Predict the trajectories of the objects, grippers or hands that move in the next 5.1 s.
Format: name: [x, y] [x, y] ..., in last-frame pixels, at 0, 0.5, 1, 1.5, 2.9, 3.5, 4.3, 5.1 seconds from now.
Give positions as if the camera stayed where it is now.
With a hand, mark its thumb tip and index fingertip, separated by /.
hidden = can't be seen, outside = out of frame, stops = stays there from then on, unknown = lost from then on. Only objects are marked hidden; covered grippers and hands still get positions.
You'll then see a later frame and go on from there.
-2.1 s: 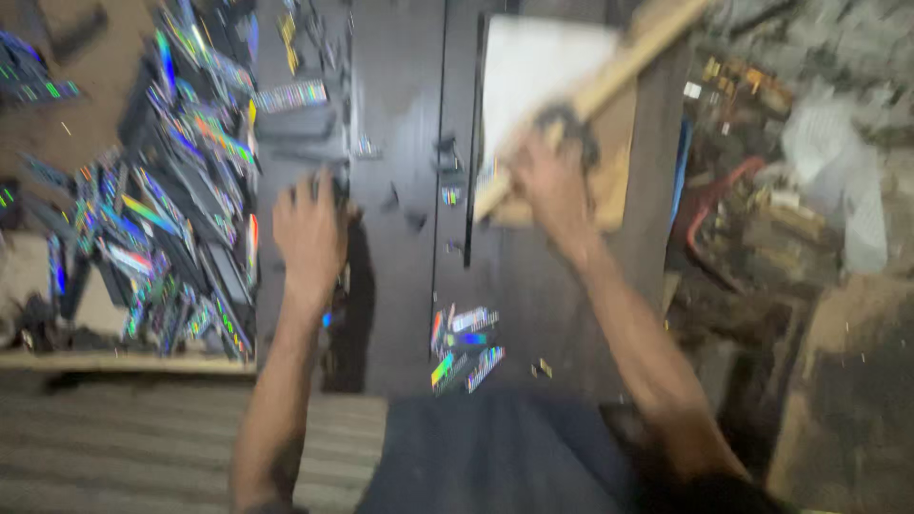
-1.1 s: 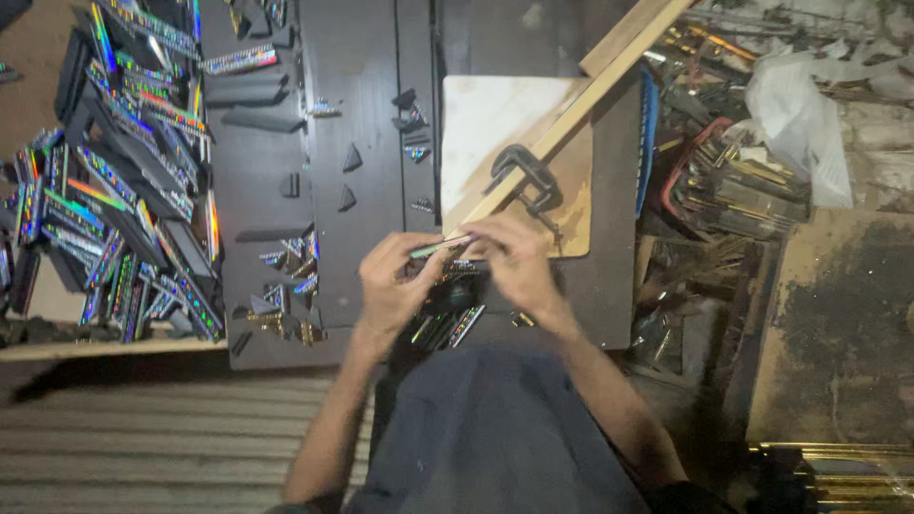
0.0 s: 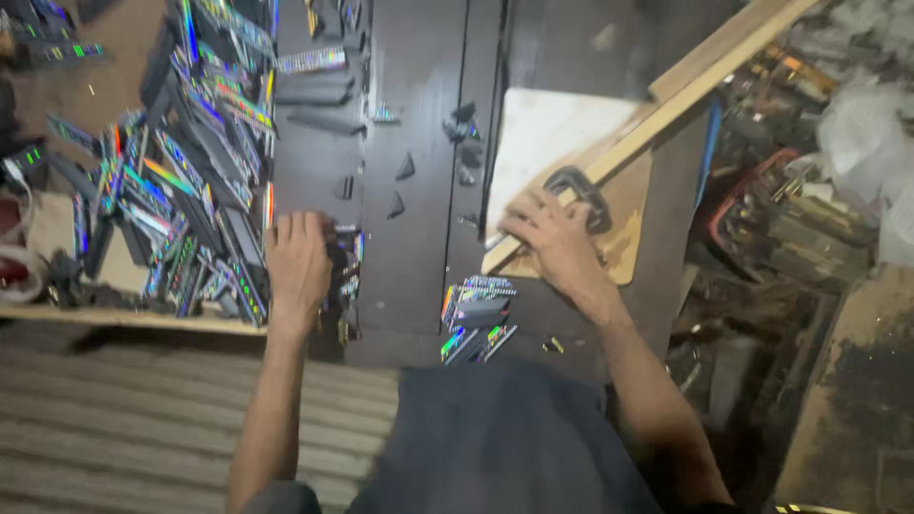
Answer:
wooden cutting sled with angled fence and clamp: [571, 186] [573, 187] [572, 188] [575, 140] [572, 195] [572, 195] [574, 188] [574, 185]
black holographic moulding strip: [500, 238] [496, 262] [493, 285] [493, 285] hidden hidden hidden hidden
black holographic moulding strip: [331, 230] [478, 278] [506, 230] [509, 187] [492, 280] [492, 282] [492, 282] hidden
black holographic moulding strip: hidden hidden hidden hidden hidden [487, 239] [501, 236] [491, 282]
black holographic moulding strip: [313, 97] [313, 97] [313, 97] [324, 99] hidden [335, 177] stops
black holographic moulding strip: [314, 83] [314, 83] [314, 83] [325, 82] hidden [334, 162] stops
black holographic moulding strip: [310, 60] [310, 60] [310, 60] [317, 60] [300, 122] stops
left hand: [323, 239]/[322, 221] [475, 271]/[476, 262] [489, 245]/[485, 241] [329, 84]/[311, 47] [368, 1]/[359, 31] [469, 247]/[468, 239] [362, 192]/[359, 183] [447, 278]/[446, 267]
right hand: [529, 249]/[506, 228] [493, 282]/[494, 258] [527, 256]/[517, 226] [536, 193]/[517, 170] [523, 301]/[524, 289] [533, 294]/[531, 277] [523, 250]/[507, 216] [516, 296]/[519, 296]

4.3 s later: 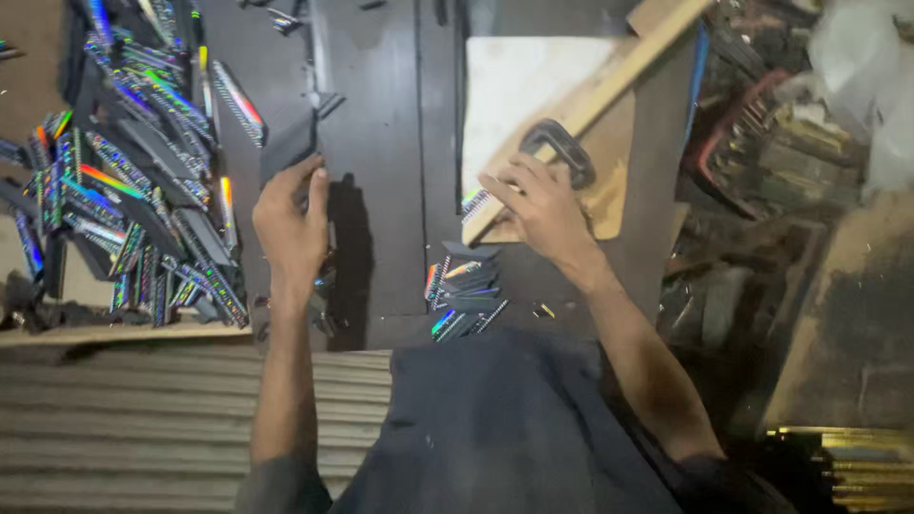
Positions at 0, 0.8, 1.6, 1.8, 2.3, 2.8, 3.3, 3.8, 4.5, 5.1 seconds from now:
black holographic moulding strip: [478, 198] [471, 250] [472, 247] [472, 247] [472, 247] [472, 247] [472, 247] [472, 247] hidden hidden
black holographic moulding strip: [298, 187] [298, 187] [298, 187] [298, 187] [298, 187] [298, 187] [298, 187] [306, 182] [458, 254] [481, 194]
left hand: [321, 170]/[317, 159] [423, 252]/[421, 241] [445, 261]/[445, 249] [446, 262]/[445, 250] [426, 254]/[423, 243] [424, 257]/[422, 244] [415, 249]/[413, 237] [321, 179]/[300, 161] [413, 241]/[422, 226] [453, 210]/[452, 197]
right hand: [503, 212]/[482, 177] [497, 264]/[500, 263] [511, 199]/[516, 192] [517, 207]/[521, 203] [679, 215]/[657, 232] [502, 235]/[528, 191] [519, 229]/[515, 205] [554, 219]/[538, 226] [488, 257]/[481, 233] [511, 215]/[502, 190]

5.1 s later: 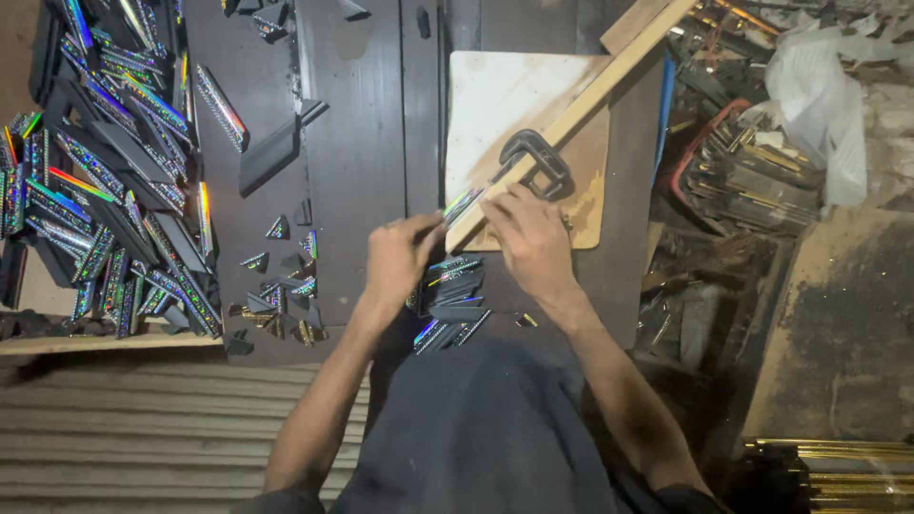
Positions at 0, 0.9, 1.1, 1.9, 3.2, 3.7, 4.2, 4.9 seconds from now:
wooden cutting sled with angled fence and clamp: [528, 151] [531, 164] [530, 164] [529, 159] [528, 162] [530, 75] [528, 158] [530, 159]
black holographic moulding strip: [463, 206] [470, 226] [448, 281] [456, 273] hidden hidden hidden hidden
black holographic moulding strip: [269, 164] [290, 157] [280, 196] [466, 213] [458, 285] hidden hidden hidden
black holographic moulding strip: [267, 150] [267, 150] [267, 150] [267, 150] [455, 238] [442, 131] [454, 211] hidden
black holographic moulding strip: hidden hidden hidden hidden hidden hidden [290, 141] [446, 253]
left hand: [436, 221]/[434, 209] [295, 178]/[278, 165] [309, 204]/[281, 185] [449, 232]/[445, 229] [434, 246]/[432, 231] [356, 188]/[347, 186] [301, 185]/[283, 143] [439, 256]/[430, 243]
right hand: [492, 226]/[483, 201] [490, 231]/[472, 216] [471, 276]/[457, 260] [492, 221]/[471, 195] [497, 233]/[490, 212] [490, 149]/[475, 123] [492, 232]/[468, 202] [485, 239]/[478, 226]

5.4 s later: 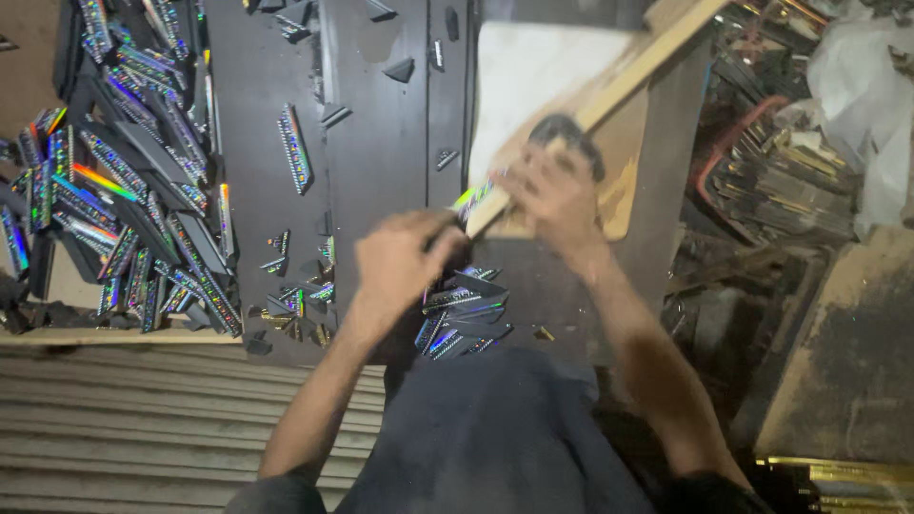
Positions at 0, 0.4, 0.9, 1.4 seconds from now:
wooden cutting sled with angled fence and clamp: [557, 131] [557, 164] stops
black holographic moulding strip: [294, 148] [289, 151] [457, 320] [495, 235]
black holographic moulding strip: [474, 196] [483, 218] [496, 294] [496, 294]
left hand: [440, 226]/[434, 215] [296, 160]/[280, 155] [450, 269]/[440, 258] [475, 231]/[468, 226]
right hand: [508, 196]/[493, 164] [512, 220]/[486, 189] [493, 286]/[492, 260] [516, 239]/[500, 210]

